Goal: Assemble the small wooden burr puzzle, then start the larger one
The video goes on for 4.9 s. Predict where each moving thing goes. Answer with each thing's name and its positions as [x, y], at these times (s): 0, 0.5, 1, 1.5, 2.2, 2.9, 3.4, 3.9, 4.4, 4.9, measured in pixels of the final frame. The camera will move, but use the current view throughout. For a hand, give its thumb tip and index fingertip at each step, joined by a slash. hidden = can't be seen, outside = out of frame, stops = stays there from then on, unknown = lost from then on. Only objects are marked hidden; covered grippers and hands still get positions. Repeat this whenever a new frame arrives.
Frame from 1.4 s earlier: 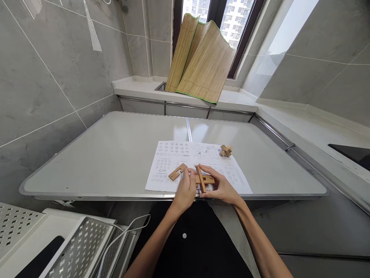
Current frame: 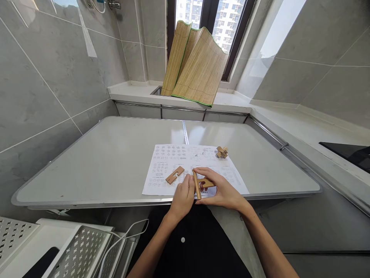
slotted wooden puzzle plank: [203, 184] [201, 183] [169, 166] [159, 161] [164, 162] [173, 164] [176, 164] [178, 168] [175, 171] [177, 173]
notched wooden puzzle crosspiece: [197, 185] [195, 186] [166, 171] [159, 167] [165, 167] [170, 169] [172, 169] [174, 173] [171, 175] [173, 176]
C-notched wooden puzzle plank: [175, 175] [175, 175] [175, 175] [172, 176] [189, 167] [182, 168] [181, 171] [175, 177] [171, 179] [173, 179]
left hand: [192, 177]/[194, 188] [192, 176]/[192, 188] [160, 167]/[168, 171] [161, 169]/[164, 170] [170, 170]/[173, 173] [175, 172]/[173, 169] [175, 173]/[175, 164] [173, 176]/[174, 163] [170, 173]/[169, 168] [173, 173]/[175, 169]
right hand: [197, 203]/[193, 171] [195, 203]/[191, 170] [194, 187]/[194, 165] [177, 179]/[171, 173] [192, 170]/[192, 170] [192, 167]/[186, 166] [189, 169]/[184, 169] [184, 175]/[181, 180] [179, 180]/[175, 183] [181, 179]/[178, 182]

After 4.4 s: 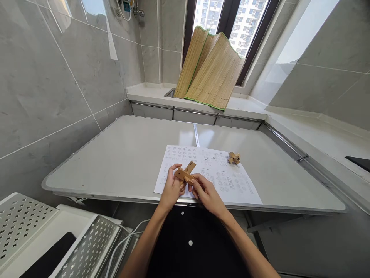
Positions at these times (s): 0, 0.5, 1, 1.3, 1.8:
slotted wooden puzzle plank: [188, 171] [190, 173] [191, 172] [204, 168] [241, 170]
notched wooden puzzle crosspiece: [184, 174] [186, 175] [188, 172] [203, 167] [240, 168]
C-notched wooden puzzle plank: [186, 178] [187, 178] [188, 174] [203, 168] [240, 169]
left hand: [183, 172]/[182, 167] [187, 173]/[188, 168] [184, 171]/[183, 168] [190, 176]/[185, 168] [193, 179]/[192, 173]
right hand: [193, 180]/[188, 183] [195, 179]/[190, 182] [197, 175]/[191, 176] [211, 171]/[205, 172] [247, 169]/[247, 175]

